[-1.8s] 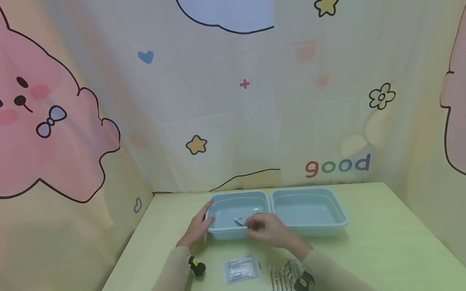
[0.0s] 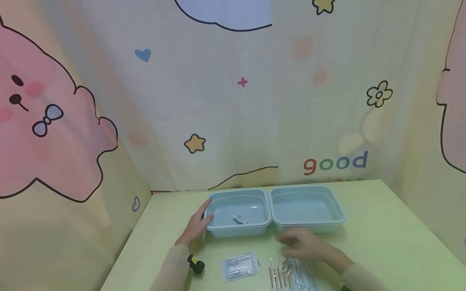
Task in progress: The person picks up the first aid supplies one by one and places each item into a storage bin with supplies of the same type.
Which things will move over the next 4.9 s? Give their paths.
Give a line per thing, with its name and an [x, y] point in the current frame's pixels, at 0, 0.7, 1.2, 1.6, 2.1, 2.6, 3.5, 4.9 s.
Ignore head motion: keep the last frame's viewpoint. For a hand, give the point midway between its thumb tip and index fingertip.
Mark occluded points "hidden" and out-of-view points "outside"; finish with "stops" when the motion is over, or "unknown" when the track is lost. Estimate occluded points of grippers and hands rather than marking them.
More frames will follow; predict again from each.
clear-edged white dressing packet: [303, 275] [303, 273] [306, 271] [307, 270] [305, 270] [304, 269] [295, 260] [271, 233]
right hand: [279, 239] [292, 248] [295, 249] [296, 247] [296, 247] [298, 245] [294, 235] [276, 215]

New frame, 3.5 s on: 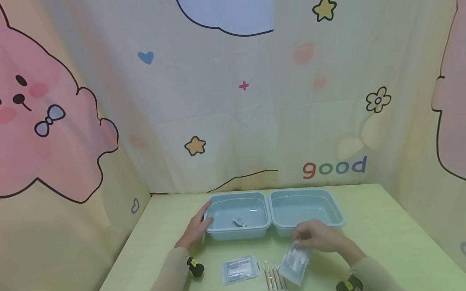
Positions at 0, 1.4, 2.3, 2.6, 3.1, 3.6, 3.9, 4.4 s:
clear-edged white dressing packet: [295, 264] [271, 236] [259, 219] [254, 214] [250, 211] [258, 212] [258, 214] [246, 222]
right hand: [293, 238] [276, 218] [268, 204] [265, 202] [262, 201] [260, 201] [259, 201] [265, 199]

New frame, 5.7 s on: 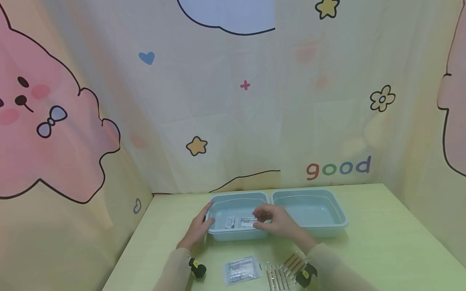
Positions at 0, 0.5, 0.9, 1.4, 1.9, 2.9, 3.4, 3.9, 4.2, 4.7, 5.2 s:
right hand: [254, 216] [251, 221] [249, 227] [247, 232] [245, 236] [242, 246] [242, 253] [243, 260] [244, 264] stops

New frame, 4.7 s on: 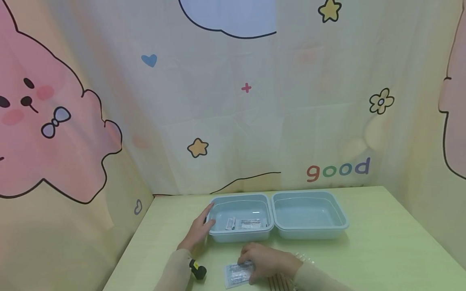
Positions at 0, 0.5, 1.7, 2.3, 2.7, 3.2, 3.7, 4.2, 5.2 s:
clear-edged white dressing packet: [241, 274] [241, 274] [239, 271] [237, 261] [237, 253] [237, 244] [238, 238] [240, 232] [243, 220]
right hand: [245, 266] [247, 265] [246, 261] [244, 253] [244, 246] [244, 239] [245, 234] [246, 227] [248, 215]

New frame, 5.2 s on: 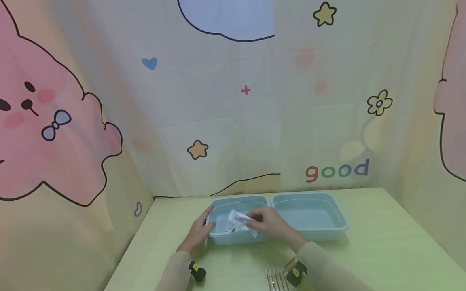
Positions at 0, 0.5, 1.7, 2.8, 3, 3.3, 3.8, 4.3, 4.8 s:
right hand: [247, 217] [249, 213] [249, 212] [250, 214] [251, 218] [252, 224] [256, 238] [258, 244] [261, 253]

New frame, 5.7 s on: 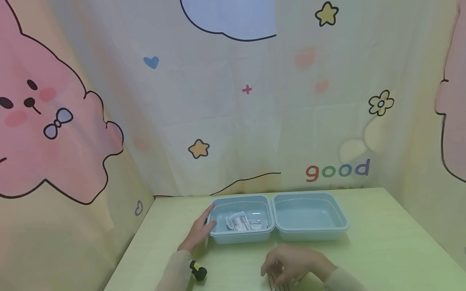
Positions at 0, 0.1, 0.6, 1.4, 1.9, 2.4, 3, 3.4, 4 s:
right hand: [269, 271] [270, 273] [276, 282] outside outside [283, 288] [282, 285] [282, 280] [282, 278]

